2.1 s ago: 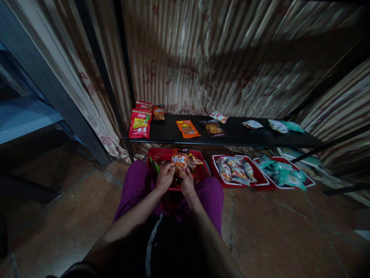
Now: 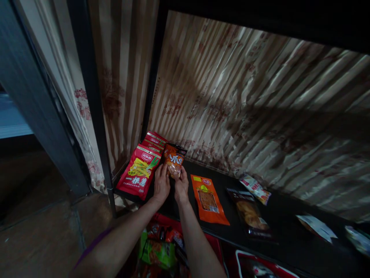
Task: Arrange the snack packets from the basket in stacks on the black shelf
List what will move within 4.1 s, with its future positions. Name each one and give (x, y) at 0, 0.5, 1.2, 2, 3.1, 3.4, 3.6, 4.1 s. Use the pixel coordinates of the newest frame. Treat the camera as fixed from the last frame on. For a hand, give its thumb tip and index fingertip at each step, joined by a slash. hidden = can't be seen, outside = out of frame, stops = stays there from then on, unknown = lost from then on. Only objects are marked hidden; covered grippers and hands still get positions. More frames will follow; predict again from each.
right hand: (176, 171)/(181, 166) (172, 170)/(177, 164) (173, 161)/(179, 158) (174, 154)/(177, 152) (174, 154)/(179, 152) (173, 160)/(176, 157) (172, 160)/(175, 158) (172, 160)/(178, 156)

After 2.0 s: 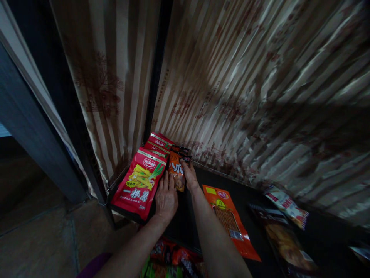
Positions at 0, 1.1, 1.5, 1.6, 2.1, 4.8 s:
right hand: (182, 160)/(185, 157) (182, 160)/(187, 157) (180, 167)/(184, 163) (180, 167)/(183, 164) (179, 168)/(187, 162) outside

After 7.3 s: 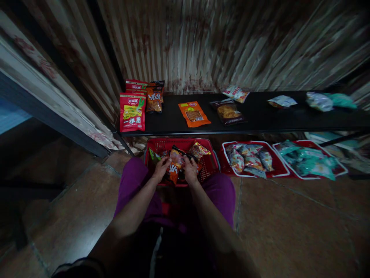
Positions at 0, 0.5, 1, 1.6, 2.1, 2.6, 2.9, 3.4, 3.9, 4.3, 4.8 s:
orange snack packet with black top: (175, 164) (175, 168) (174, 170) (174, 159) (167, 157) (174, 165) (178, 173) (177, 181) (177, 181) (172, 176) (177, 170)
left hand: (171, 159)/(171, 157) (172, 162)/(172, 157) (169, 162)/(169, 156) (155, 158)/(152, 156) (163, 155)/(157, 152) (171, 163)/(169, 156) (177, 171)/(174, 159) (176, 163)/(177, 162) (171, 160)/(172, 162) (164, 154)/(165, 157) (173, 165)/(174, 165)

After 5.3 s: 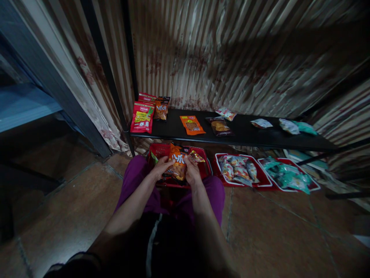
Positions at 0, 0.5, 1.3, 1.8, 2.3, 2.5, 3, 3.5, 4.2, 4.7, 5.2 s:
orange snack packet with black top: (178, 162) (171, 152) (173, 150) (174, 149) (171, 144) (170, 146) (173, 156) (176, 160) (175, 160) (178, 159) (171, 150)
left hand: (177, 160)/(175, 160) (169, 150)/(168, 151) (171, 155)/(170, 151) (169, 159)/(169, 147) (174, 148)/(172, 145) (171, 145)/(171, 145) (171, 156)/(174, 155) (175, 155)/(176, 151) (175, 145)/(173, 144) (178, 158)/(178, 153) (170, 148)/(169, 149)
right hand: (184, 156)/(184, 157) (176, 166)/(178, 157) (176, 166)/(180, 153) (177, 165)/(180, 152) (175, 166)/(174, 150) (168, 168)/(166, 154) (188, 150)/(188, 147) (183, 150)/(185, 148) (181, 152)/(183, 149) (185, 148)/(188, 147) (177, 158)/(179, 151)

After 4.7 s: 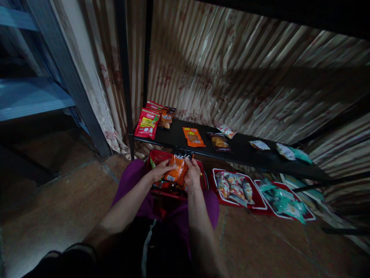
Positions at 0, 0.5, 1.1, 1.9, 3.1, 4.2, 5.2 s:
orange snack packet with black top: (177, 168) (172, 158) (173, 158) (174, 157) (180, 160) (173, 155) (169, 124)
left hand: (179, 167)/(179, 162) (171, 155)/(170, 156) (175, 163)/(171, 157) (176, 164)/(170, 151) (171, 159)/(171, 157) (166, 159)/(166, 155) (164, 133)/(165, 125)
right hand: (186, 157)/(188, 157) (177, 166)/(180, 160) (177, 168)/(179, 162) (178, 170)/(181, 157) (181, 167)/(183, 163) (175, 162)/(176, 159) (171, 130)/(172, 128)

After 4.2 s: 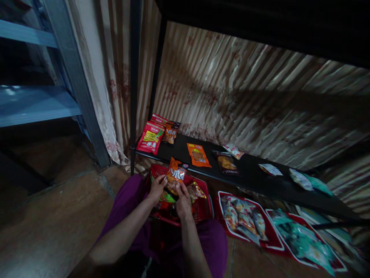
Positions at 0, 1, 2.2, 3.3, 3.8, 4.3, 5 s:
orange snack packet with black top: (175, 176) (173, 140) stops
left hand: (167, 180)/(167, 175) (167, 149)/(168, 141) stops
right hand: (177, 185)/(178, 180) (174, 147)/(175, 144) (172, 147)/(174, 144) (172, 143)/(173, 144) (172, 142)/(173, 145) unknown

